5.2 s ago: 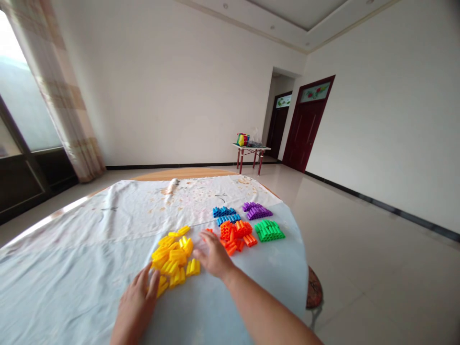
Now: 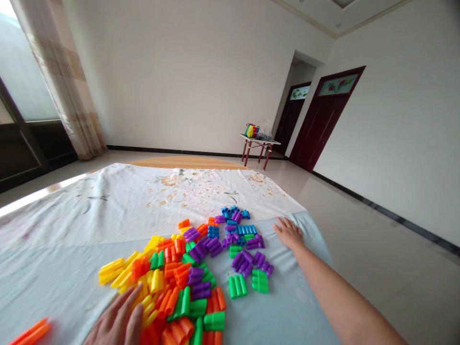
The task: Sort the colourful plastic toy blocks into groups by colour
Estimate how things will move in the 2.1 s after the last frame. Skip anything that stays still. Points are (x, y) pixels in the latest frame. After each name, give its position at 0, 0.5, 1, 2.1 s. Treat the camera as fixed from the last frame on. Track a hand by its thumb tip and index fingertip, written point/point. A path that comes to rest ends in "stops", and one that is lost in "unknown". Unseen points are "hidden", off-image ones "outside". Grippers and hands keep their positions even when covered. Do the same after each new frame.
pile of colourful plastic blocks: hidden (187, 279) (180, 283) (141, 306)
right hand: (275, 226)/(278, 219) (243, 214)/(243, 209) (177, 230)/(178, 219) (140, 251)/(154, 230)

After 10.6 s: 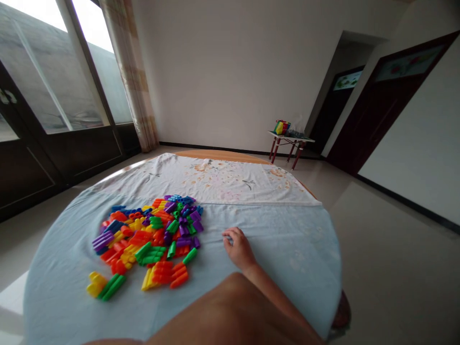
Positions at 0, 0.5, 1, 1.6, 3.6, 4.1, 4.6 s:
pile of colourful plastic blocks: (147, 240) (147, 240) (147, 240) (142, 233) hidden hidden (166, 233)

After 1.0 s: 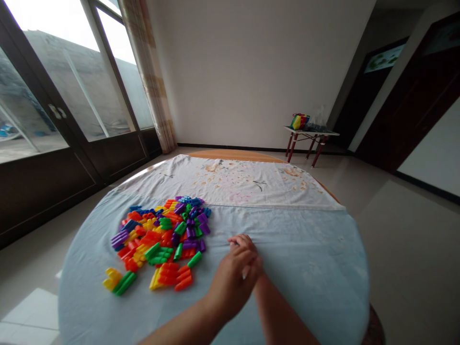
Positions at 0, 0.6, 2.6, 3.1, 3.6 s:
pile of colourful plastic blocks: (162, 240) (152, 233) hidden hidden (174, 233)
left hand: (259, 260)/(262, 273) (190, 240)/(198, 230) unknown

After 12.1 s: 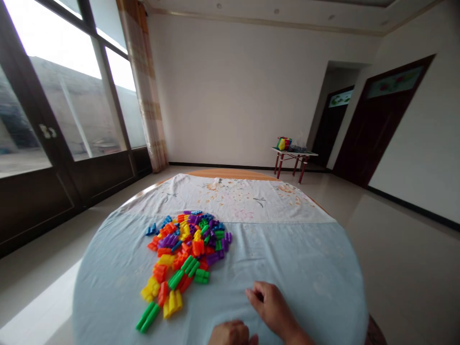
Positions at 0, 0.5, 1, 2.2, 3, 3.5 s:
pile of colourful plastic blocks: (187, 249) (187, 249) (193, 249) (210, 240) (220, 239) (227, 241)
yellow plastic block: (172, 304) (172, 304) (178, 312) hidden hidden hidden
right hand: (248, 291)/(258, 307) (186, 298)/(185, 291) (139, 305)/(151, 281) (203, 286)/(200, 283) (157, 250)/(164, 245) (167, 235)/(169, 230)

